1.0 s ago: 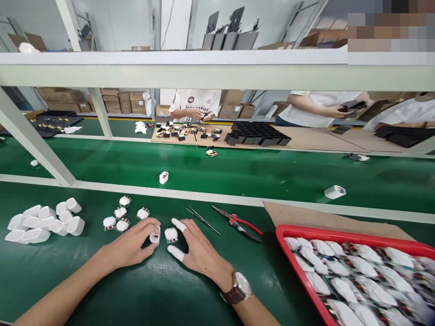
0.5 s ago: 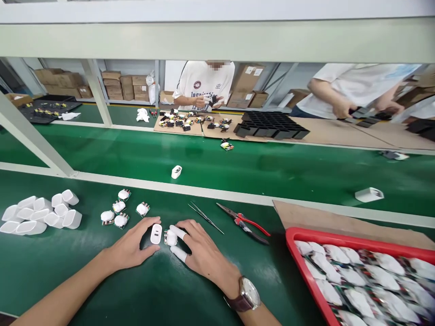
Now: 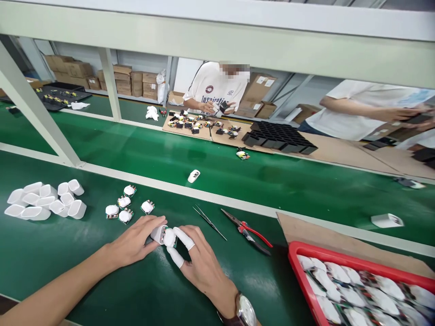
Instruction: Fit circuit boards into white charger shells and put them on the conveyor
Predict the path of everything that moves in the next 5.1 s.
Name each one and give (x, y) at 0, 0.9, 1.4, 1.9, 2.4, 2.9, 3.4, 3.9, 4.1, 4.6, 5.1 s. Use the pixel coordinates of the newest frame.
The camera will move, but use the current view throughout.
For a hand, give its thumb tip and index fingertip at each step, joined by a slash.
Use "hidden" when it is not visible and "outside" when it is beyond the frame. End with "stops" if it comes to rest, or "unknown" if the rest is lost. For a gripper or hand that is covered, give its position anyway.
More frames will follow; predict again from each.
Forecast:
white charger shell: (158, 235) (162, 238) (164, 233) (172, 239) (171, 240) (167, 236) (172, 239) (223, 252) (185, 175) (204, 182) (204, 182)
circuit board with white cap: (75, 143) (75, 143) (75, 143) (75, 143) (75, 143) (75, 143) (75, 143) (75, 143) (75, 143) (133, 160) (178, 249)
left hand: (157, 239)/(166, 220) (160, 249)/(167, 224) (159, 242)/(164, 244) (160, 243)/(165, 247) (160, 244)/(167, 246) (160, 243)/(165, 246) (161, 244)/(165, 248) (163, 215)/(159, 215) (153, 172)/(152, 173) (140, 158)/(139, 153) (159, 234)/(163, 211)
right hand: (177, 246)/(172, 231) (167, 252)/(162, 240) (170, 248)/(164, 231) (175, 243)/(170, 229) (168, 242)/(159, 231) (174, 239)/(166, 237) (177, 237)/(167, 232) (181, 232)/(173, 225) (183, 232)/(174, 227) (184, 229)/(176, 226) (172, 240)/(170, 226)

